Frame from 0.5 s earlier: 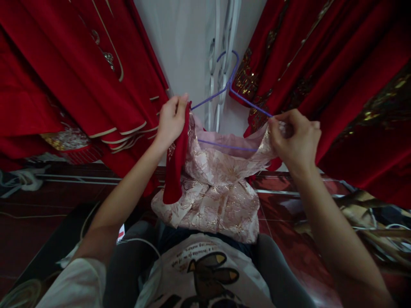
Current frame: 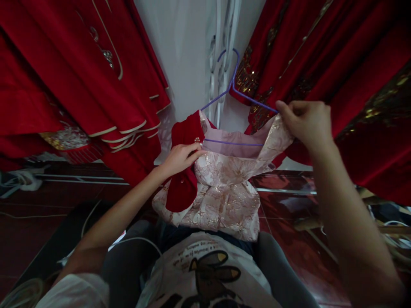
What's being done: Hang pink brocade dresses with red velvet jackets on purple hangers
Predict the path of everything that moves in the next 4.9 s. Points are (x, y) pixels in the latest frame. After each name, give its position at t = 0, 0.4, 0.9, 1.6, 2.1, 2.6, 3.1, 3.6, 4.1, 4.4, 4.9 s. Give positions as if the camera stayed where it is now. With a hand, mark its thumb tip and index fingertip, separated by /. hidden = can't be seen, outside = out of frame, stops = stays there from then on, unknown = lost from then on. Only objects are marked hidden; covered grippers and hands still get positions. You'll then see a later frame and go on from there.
pink brocade dress: (218, 186) (216, 184) (214, 204) stops
red velvet jacket: (184, 163) (181, 159) (183, 153) (189, 126) (225, 117) (225, 120) (222, 144) stops
left hand: (204, 152)/(199, 157) (193, 127)/(184, 133) (189, 101)/(191, 109) (197, 112)/(189, 108) (188, 114)/(182, 112) (195, 126)/(192, 124) (223, 143)/(226, 136) (220, 145)/(211, 140) (221, 147)/(223, 145) (227, 147)/(224, 144) (226, 145)/(223, 145)
right hand: (277, 105)/(284, 119) (238, 129)/(239, 132) (227, 126)/(230, 126) (240, 119)/(245, 110) (306, 107)/(306, 94) (270, 146)/(275, 141) (228, 140)/(231, 138) (226, 149)/(230, 140) (231, 143)/(228, 138) stops

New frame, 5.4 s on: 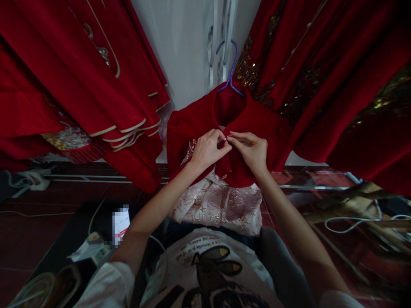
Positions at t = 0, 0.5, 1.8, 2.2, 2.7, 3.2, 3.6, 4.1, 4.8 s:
left hand: (225, 143)/(224, 142) (226, 144)/(224, 142) (194, 153)/(189, 148) (195, 150)/(190, 146) (196, 150)/(193, 145) (198, 149)/(197, 145) (195, 150)/(194, 146) (190, 174)/(188, 165) (201, 175)/(195, 167)
right hand: (230, 139)/(230, 133) (229, 142)/(230, 134) (216, 173)/(219, 161) (203, 157)/(208, 152) (201, 150)/(199, 145) (201, 147)/(198, 145) (204, 148)/(201, 146) (217, 174)/(219, 168) (206, 178)/(208, 171)

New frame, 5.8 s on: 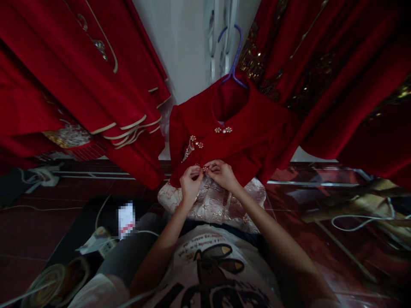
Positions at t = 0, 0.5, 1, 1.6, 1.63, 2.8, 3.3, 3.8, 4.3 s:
left hand: (202, 173)/(200, 168) (200, 172)/(202, 168) (199, 171)/(199, 168) (202, 172)/(200, 168) (202, 172)/(200, 168) (199, 170)/(200, 167) (204, 172)/(203, 170) (197, 154)/(197, 150) (198, 146)/(201, 145)
right hand: (207, 170)/(205, 167) (207, 170)/(205, 166) (207, 170)/(205, 166) (206, 168)/(204, 166) (207, 168)/(204, 166) (211, 172)/(210, 170) (208, 171)/(208, 169) (210, 175)/(212, 173) (211, 177)/(214, 174)

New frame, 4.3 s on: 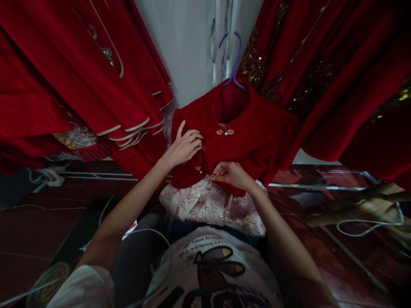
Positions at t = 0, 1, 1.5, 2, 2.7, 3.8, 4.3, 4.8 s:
pink brocade dress: (215, 203) (215, 203) (215, 203) (215, 203) (215, 203) (220, 183) (216, 186) (219, 189)
red velvet jacket: (225, 143) (229, 144) (229, 145) (239, 113) (232, 108) (173, 163) stops
left hand: (199, 147)/(202, 147) (228, 134)/(227, 132) (229, 131)/(230, 128) unknown
right hand: (212, 179)/(215, 176) (228, 177)/(221, 175) (235, 127)/(233, 121) (237, 133)/(258, 119) (263, 116)/(285, 111) (271, 143)/(275, 138) (256, 170)/(257, 165) (262, 151)/(260, 161)

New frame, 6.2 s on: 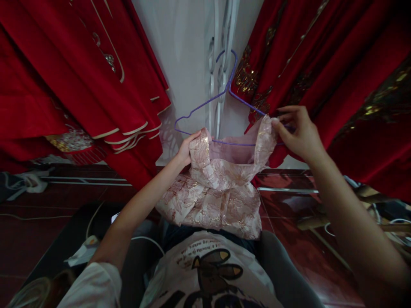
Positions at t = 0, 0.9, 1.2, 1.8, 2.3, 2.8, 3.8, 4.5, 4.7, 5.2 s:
red velvet jacket: (175, 166) (175, 166) (175, 166) (175, 166) (175, 166) (179, 164) (192, 146) (186, 136) (185, 136) (188, 131)
left hand: (202, 132)/(208, 136) (172, 131)/(173, 132) (171, 131)/(173, 132) (178, 114)/(179, 117) (176, 124)/(181, 129) (186, 156)/(187, 148) (198, 96)/(194, 98) (196, 105)/(195, 109) (194, 103)/(196, 109) (195, 101)/(193, 110)
right hand: (274, 122)/(276, 115) (273, 118)/(272, 120) (274, 118)/(273, 120) (273, 118)/(273, 122) (258, 116)/(257, 117) (260, 115)/(258, 118) (263, 111)/(267, 125) (220, 118)/(223, 119) (215, 125)/(218, 122) (231, 120)/(228, 113)

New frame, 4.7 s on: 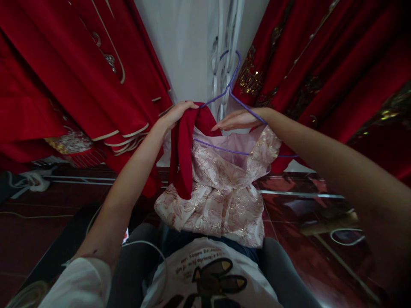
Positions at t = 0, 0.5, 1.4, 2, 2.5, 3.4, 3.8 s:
red velvet jacket: (186, 145) (189, 138) (232, 130) (220, 151) (220, 152) (224, 152) (225, 152)
left hand: (196, 105)/(198, 111) (197, 104)/(195, 112) (203, 109)/(198, 117) (217, 142)/(217, 140) (212, 152)/(209, 147) (221, 153)/(222, 152) (222, 153)/(222, 153)
right hand: (218, 128)/(221, 125) (234, 123)/(231, 116) (304, 147)/(301, 137) (223, 148)/(224, 142) (219, 161)/(226, 147) (228, 150)/(226, 143) (226, 152)/(227, 142)

